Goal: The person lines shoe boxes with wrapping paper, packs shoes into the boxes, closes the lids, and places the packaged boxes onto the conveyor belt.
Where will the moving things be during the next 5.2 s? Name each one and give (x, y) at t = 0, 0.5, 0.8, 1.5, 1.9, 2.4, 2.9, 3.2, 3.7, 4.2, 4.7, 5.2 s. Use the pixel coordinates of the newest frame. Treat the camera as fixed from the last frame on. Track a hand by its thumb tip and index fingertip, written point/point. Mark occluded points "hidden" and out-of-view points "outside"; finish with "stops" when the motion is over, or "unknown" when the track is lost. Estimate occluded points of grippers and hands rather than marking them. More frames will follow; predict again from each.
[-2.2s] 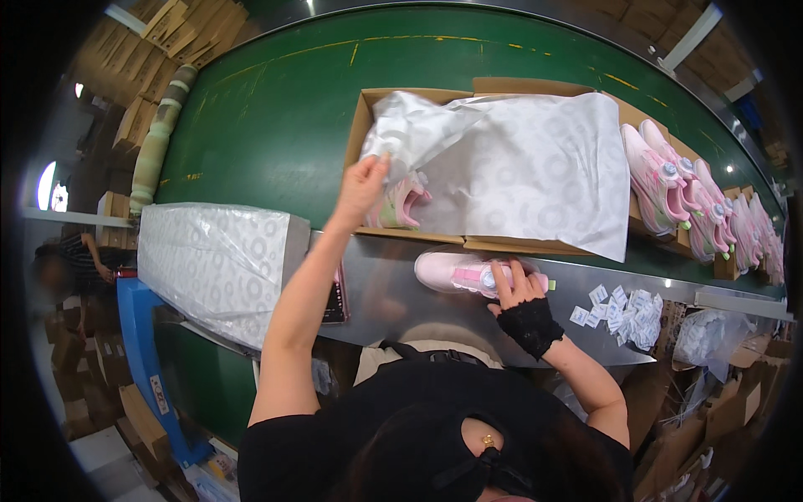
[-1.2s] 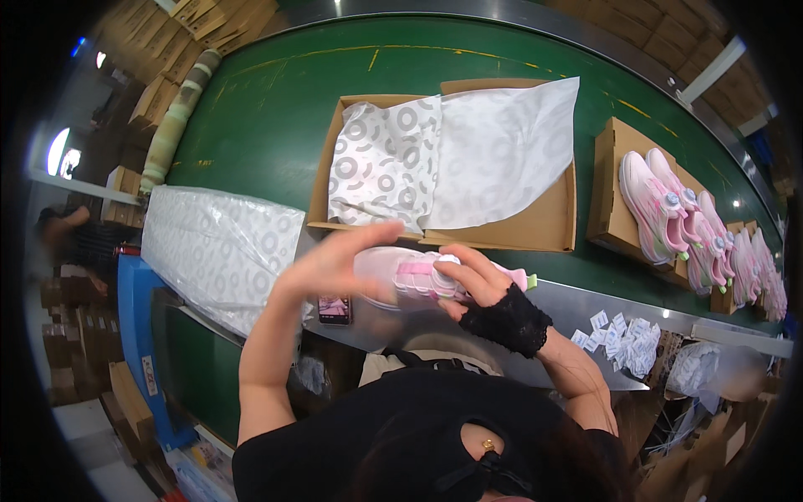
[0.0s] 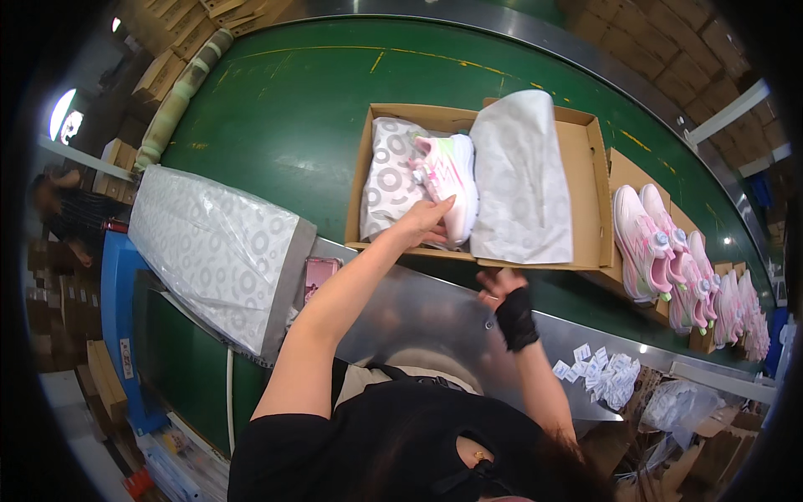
brown cardboard shoe box: (427, 182) (439, 189) (443, 182) (193, 351) (228, 482) (228, 482) hidden hidden hidden hidden hidden hidden
small white desiccant packet: hidden hidden hidden hidden hidden (532, 370) (453, 332) (424, 337) (484, 275) (488, 285) (477, 265) (463, 259)
brown cardboard shoe box: (631, 207) (631, 207) (631, 207) (631, 207) (631, 207) (631, 207) (631, 207) (631, 207) (631, 207) (584, 217) (494, 224) (472, 246)
pink and white sneaker: (639, 243) (639, 243) (639, 243) (639, 243) (639, 243) (639, 243) (639, 243) (618, 239) (463, 379) (460, 364) stops
pink and white sneaker: (665, 232) (665, 232) (665, 232) (665, 232) (665, 232) (665, 232) (665, 232) (645, 222) (469, 331) (476, 322) stops
left hand: (452, 198)/(448, 212) (388, 208)/(383, 210) (378, 177)/(401, 184) (166, 360)/(178, 329) (228, 341)/(241, 328) (511, 373)/(512, 351) (460, 339)/(462, 345) (431, 340)/(434, 344) (483, 291)/(477, 285) (488, 293)/(480, 298) (471, 283)/(462, 264) (242, 272)/(227, 264)
right hand: (490, 273)/(493, 263) (486, 255)/(472, 231) (499, 233)/(482, 200) (509, 340)/(512, 320) (550, 372)/(557, 358) (543, 371)/(537, 360) (602, 303)/(622, 280) (618, 269)/(629, 254) (514, 381)/(516, 369) (578, 274)/(594, 243) (599, 325)/(588, 317) (502, 304)/(511, 279)

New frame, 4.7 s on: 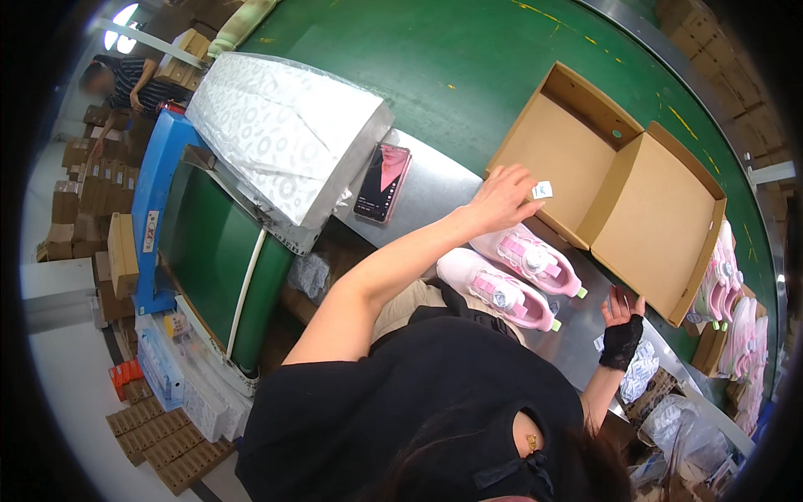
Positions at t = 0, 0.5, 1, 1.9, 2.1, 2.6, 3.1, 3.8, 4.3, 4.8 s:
brown cardboard shoe box: (567, 153) (548, 154) stops
pink and white sneaker: (496, 289) (496, 289) (496, 289) (496, 289) (496, 289) (496, 289) (494, 274) (605, 143) hidden hidden
pink and white sneaker: (527, 256) (527, 256) (527, 256) (527, 256) (527, 256) (527, 256) (527, 256) (527, 256) (527, 256) (512, 248)
patterned white wrapping paper sheet: hidden (282, 131) (283, 135) (536, 87) (538, 143) (608, 165) (667, 206) (636, 157) (580, 131) (575, 131)
left hand: (533, 203)/(529, 182) (302, 147)/(288, 138) (304, 142)/(301, 144) (677, 118)/(663, 82) (609, 178)/(628, 125) (443, 96)/(418, 105) (488, 125)/(479, 123) (438, 65)/(431, 69) (527, 129)/(530, 106) (532, 156)/(532, 131)
right hand: (639, 297)/(629, 287) (561, 228)/(573, 207) (530, 224)/(537, 194) (643, 184)/(637, 148) (725, 247)/(720, 243) (685, 343)/(687, 339) (529, 306)/(534, 303) (601, 165)/(596, 176) (579, 201)/(599, 183) (540, 285)/(551, 279)

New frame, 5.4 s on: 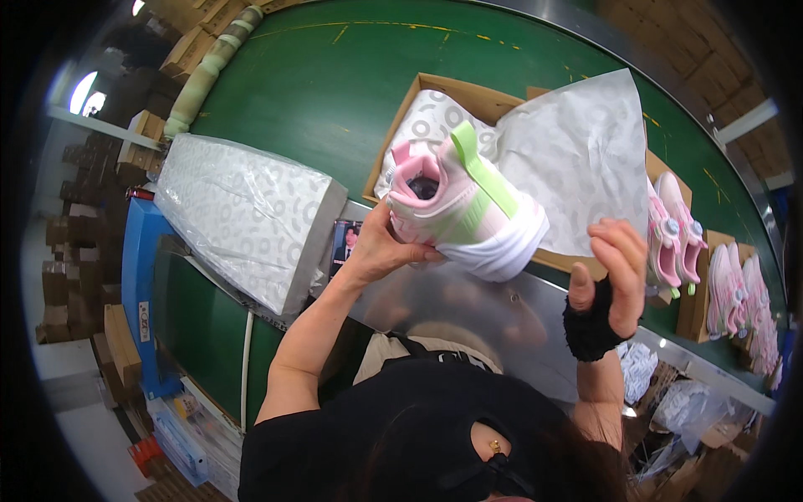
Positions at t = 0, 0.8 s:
brown cardboard shoe box: (445, 144) (489, 162)
left hand: (438, 255)/(425, 200) (436, 159)/(448, 165)
right hand: (566, 264)/(589, 243) (523, 244)/(549, 215)

